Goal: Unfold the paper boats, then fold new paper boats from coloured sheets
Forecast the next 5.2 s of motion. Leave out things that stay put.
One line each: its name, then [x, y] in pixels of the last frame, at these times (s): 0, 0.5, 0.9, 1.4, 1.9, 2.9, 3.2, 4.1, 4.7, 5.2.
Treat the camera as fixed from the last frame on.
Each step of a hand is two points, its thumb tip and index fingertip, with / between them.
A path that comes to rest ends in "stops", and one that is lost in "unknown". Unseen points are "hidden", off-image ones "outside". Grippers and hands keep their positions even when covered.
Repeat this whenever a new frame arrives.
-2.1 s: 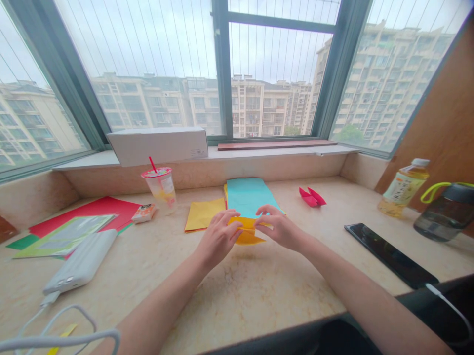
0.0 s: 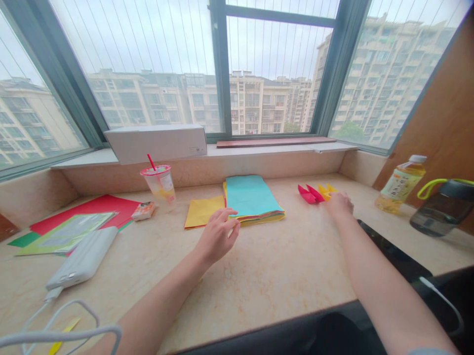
turquoise paper sheet: [250, 195] [250, 195] [250, 195] [248, 196] [243, 198] [240, 197] [240, 197] [240, 214] [243, 207] [244, 201]
left hand: [237, 226]/[239, 230] [237, 226]/[238, 231] [238, 227]/[240, 230] [240, 228]/[241, 232] [240, 221]/[240, 206] [205, 201]/[207, 207] [201, 200]/[204, 201] [207, 205]/[207, 204] [208, 204]/[206, 201] [209, 203]/[215, 197]
right hand: [324, 201]/[328, 196] [325, 195]/[325, 187] [261, 218]/[258, 211] [264, 214]/[260, 216] [251, 219]/[245, 220] [278, 192]/[273, 188] [277, 194]/[273, 197] [273, 199]/[268, 200] [277, 196]/[272, 191] [279, 192]/[276, 187]

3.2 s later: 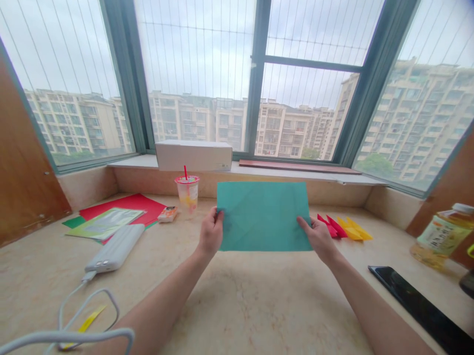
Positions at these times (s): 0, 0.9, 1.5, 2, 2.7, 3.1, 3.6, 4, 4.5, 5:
turquoise paper sheet: [263, 216] [261, 233] [264, 226] [266, 221] [268, 215] [263, 218] [268, 215] [272, 204] [260, 223] [250, 218]
left hand: [224, 212]/[227, 214] [228, 218]/[228, 217] [230, 217]/[227, 214] [232, 216]/[236, 211] [238, 219]/[235, 225] [234, 219]/[227, 234] [242, 225]/[237, 240] [241, 225]/[241, 234] [236, 216]/[243, 219] [235, 213]/[236, 206]
right hand: [298, 219]/[292, 222] [293, 224]/[287, 223] [297, 221]/[292, 215] [300, 217]/[297, 212] [297, 222]/[297, 216] [290, 231]/[289, 225] [291, 229]/[290, 228] [299, 225]/[296, 221] [288, 245]/[269, 242] [275, 252]/[261, 244]

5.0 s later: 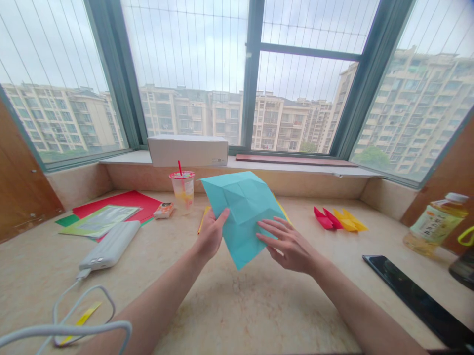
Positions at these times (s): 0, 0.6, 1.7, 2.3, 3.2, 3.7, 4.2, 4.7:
turquoise paper sheet: [244, 212] [257, 223] [264, 213] [262, 224] [265, 241] [268, 239] [265, 242] [265, 243]
left hand: [230, 208]/[232, 201] [240, 217]/[231, 194] [235, 218]/[234, 206] [236, 219]/[232, 221] [250, 231]/[258, 219] [246, 222]/[251, 230] [243, 219]/[249, 225] [249, 232]/[258, 218]
right hand: [271, 245]/[257, 237] [287, 220]/[286, 203] [300, 219]/[296, 217] [298, 213]/[303, 196] [281, 226]/[273, 217] [291, 216]/[284, 222] [287, 217]/[279, 220] [283, 229]/[269, 218]

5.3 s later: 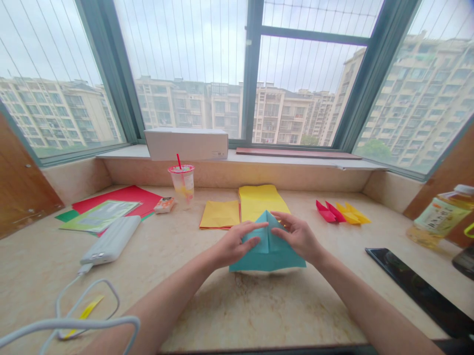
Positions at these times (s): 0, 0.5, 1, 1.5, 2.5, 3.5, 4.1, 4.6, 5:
turquoise paper sheet: [267, 247] [258, 248] [255, 243] [256, 243] [258, 238] [267, 243] [265, 225] [266, 221] [262, 219]
left hand: [261, 239]/[268, 223] [260, 239]/[267, 221] [257, 229]/[259, 214] [259, 239]/[266, 224] [260, 236]/[263, 219] [262, 243]/[269, 223] [254, 226]/[254, 203] [252, 225]/[255, 208] [266, 243]/[272, 238]
right hand: [273, 230]/[269, 214] [269, 239]/[264, 218] [272, 260]/[259, 232] [270, 250]/[263, 228] [269, 253]/[255, 257] [279, 223]/[283, 203] [281, 219]/[271, 217] [275, 230]/[262, 225] [271, 242]/[257, 233]

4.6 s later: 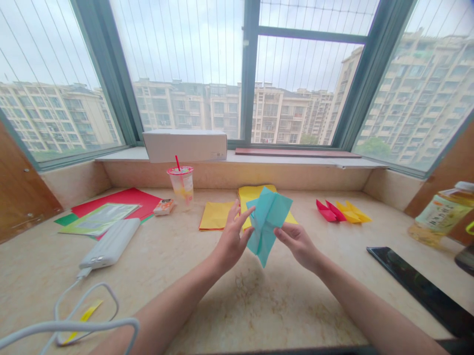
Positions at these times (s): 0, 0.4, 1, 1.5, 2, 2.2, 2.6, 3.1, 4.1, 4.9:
turquoise paper sheet: [266, 222] [261, 220] [251, 209] [253, 210] [249, 206] [251, 206] [251, 206] [256, 204] [258, 201] [260, 200]
left hand: [252, 226]/[255, 208] [266, 244]/[272, 238] [242, 211]/[250, 213] [244, 213]/[252, 211] [242, 211]/[249, 207] [243, 213]/[251, 209] [243, 213]/[251, 209] [237, 208]/[243, 204] [226, 203]/[226, 203] [233, 206]/[234, 203]
right hand: [274, 231]/[262, 226] [271, 243]/[257, 234] [278, 225]/[274, 211] [286, 213]/[289, 205] [291, 209]/[289, 207] [290, 210]/[292, 206] [286, 215]/[281, 209] [286, 213]/[283, 223] [288, 212]/[285, 219] [289, 211]/[285, 212]

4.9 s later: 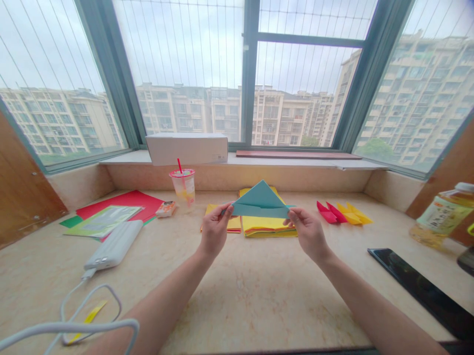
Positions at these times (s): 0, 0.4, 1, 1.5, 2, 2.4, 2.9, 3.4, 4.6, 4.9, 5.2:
turquoise paper sheet: [261, 202] [259, 204] [258, 205] [260, 204] [260, 203] [264, 206] [264, 208] [264, 208] [255, 210] [256, 207] [262, 211]
left hand: [234, 208]/[235, 205] [234, 208]/[231, 206] [244, 220]/[242, 208] [242, 218]/[239, 203] [240, 213]/[236, 202] [239, 214]/[243, 208] [240, 219]/[245, 210] [241, 221]/[246, 222] [262, 227]/[264, 221] [258, 226]/[258, 219] [260, 229]/[260, 223]
right hand: [289, 213]/[286, 213] [289, 212]/[291, 209] [285, 214]/[284, 205] [290, 212]/[289, 202] [294, 211]/[290, 207] [295, 209]/[290, 206] [295, 209]/[291, 206] [293, 212]/[289, 208] [271, 236]/[264, 217] [277, 226]/[275, 206] [283, 217]/[277, 216]

